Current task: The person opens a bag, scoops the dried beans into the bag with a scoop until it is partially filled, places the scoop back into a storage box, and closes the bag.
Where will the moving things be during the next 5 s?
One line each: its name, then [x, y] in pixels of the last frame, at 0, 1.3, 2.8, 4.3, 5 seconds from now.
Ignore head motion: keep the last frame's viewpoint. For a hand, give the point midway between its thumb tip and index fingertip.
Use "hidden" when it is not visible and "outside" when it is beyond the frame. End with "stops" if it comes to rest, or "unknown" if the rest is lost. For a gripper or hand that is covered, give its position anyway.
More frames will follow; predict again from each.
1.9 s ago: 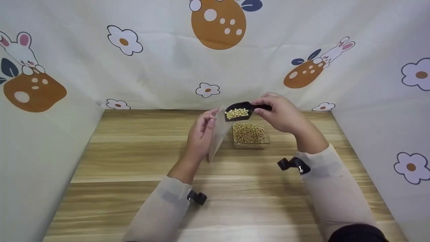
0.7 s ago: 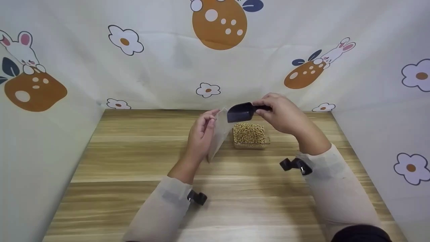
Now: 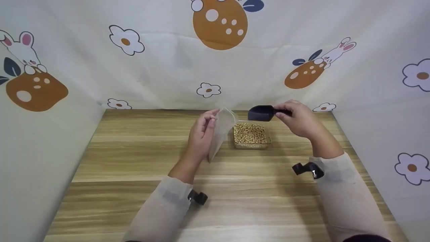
black plastic scoop: [263, 113] [266, 123] [258, 129] [254, 129] [260, 127]
right hand: [273, 113] [273, 123] [262, 130] [257, 129] [268, 128]

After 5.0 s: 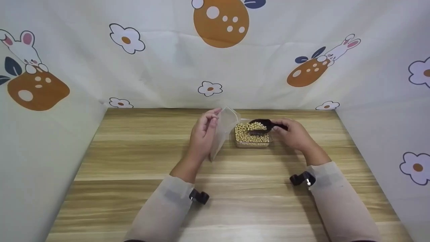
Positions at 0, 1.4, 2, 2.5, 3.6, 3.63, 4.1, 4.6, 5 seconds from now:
black plastic scoop: [262, 126] [249, 110] [245, 108] [246, 107] [265, 121] [265, 122] [263, 130] [264, 134] [260, 135]
right hand: [270, 127] [259, 110] [255, 107] [255, 106] [274, 121] [273, 122] [271, 130] [270, 133] [266, 134]

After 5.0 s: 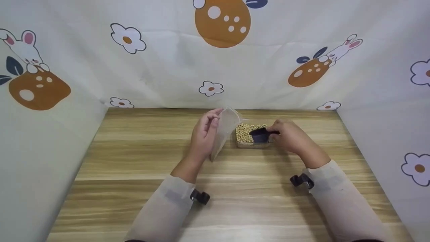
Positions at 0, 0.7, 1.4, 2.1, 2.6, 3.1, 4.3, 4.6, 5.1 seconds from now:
black plastic scoop: [261, 135] [257, 135] [256, 133] [259, 129] [263, 123] [262, 115] [245, 111] stops
right hand: [267, 135] [261, 136] [261, 135] [268, 132] [272, 126] [271, 118] [255, 110] stops

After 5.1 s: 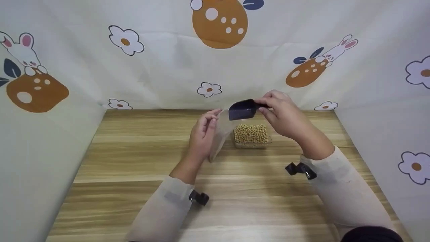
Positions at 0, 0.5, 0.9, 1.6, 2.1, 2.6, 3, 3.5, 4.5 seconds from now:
black plastic scoop: [245, 109] [257, 108] [264, 111] [263, 122] [260, 127] [258, 128] [256, 129] [252, 129] [261, 126]
right hand: [255, 108] [267, 108] [274, 111] [270, 121] [266, 126] [264, 127] [260, 129] [255, 129] [269, 128]

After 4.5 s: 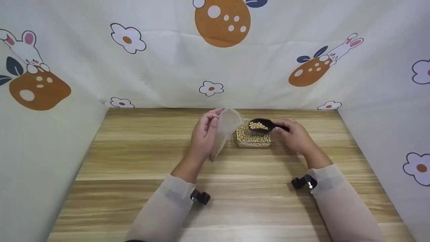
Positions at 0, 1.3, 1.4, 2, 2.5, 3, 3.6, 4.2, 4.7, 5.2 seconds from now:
black plastic scoop: [263, 126] [260, 111] [258, 111] [246, 110] [244, 109] [250, 108] [266, 119] [266, 133] [262, 134] [258, 134]
right hand: [272, 127] [269, 112] [268, 112] [256, 109] [253, 107] [261, 107] [276, 119] [273, 130] [267, 133] [262, 134]

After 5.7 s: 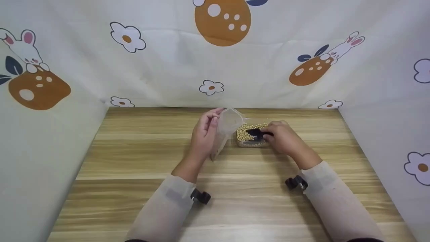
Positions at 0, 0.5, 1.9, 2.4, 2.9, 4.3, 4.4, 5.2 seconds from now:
black plastic scoop: [256, 134] [255, 134] [267, 124] [266, 116] [263, 113] [248, 108] [248, 108] [258, 104]
right hand: [259, 135] [259, 135] [275, 127] [276, 119] [273, 115] [259, 106] [259, 106] [269, 104]

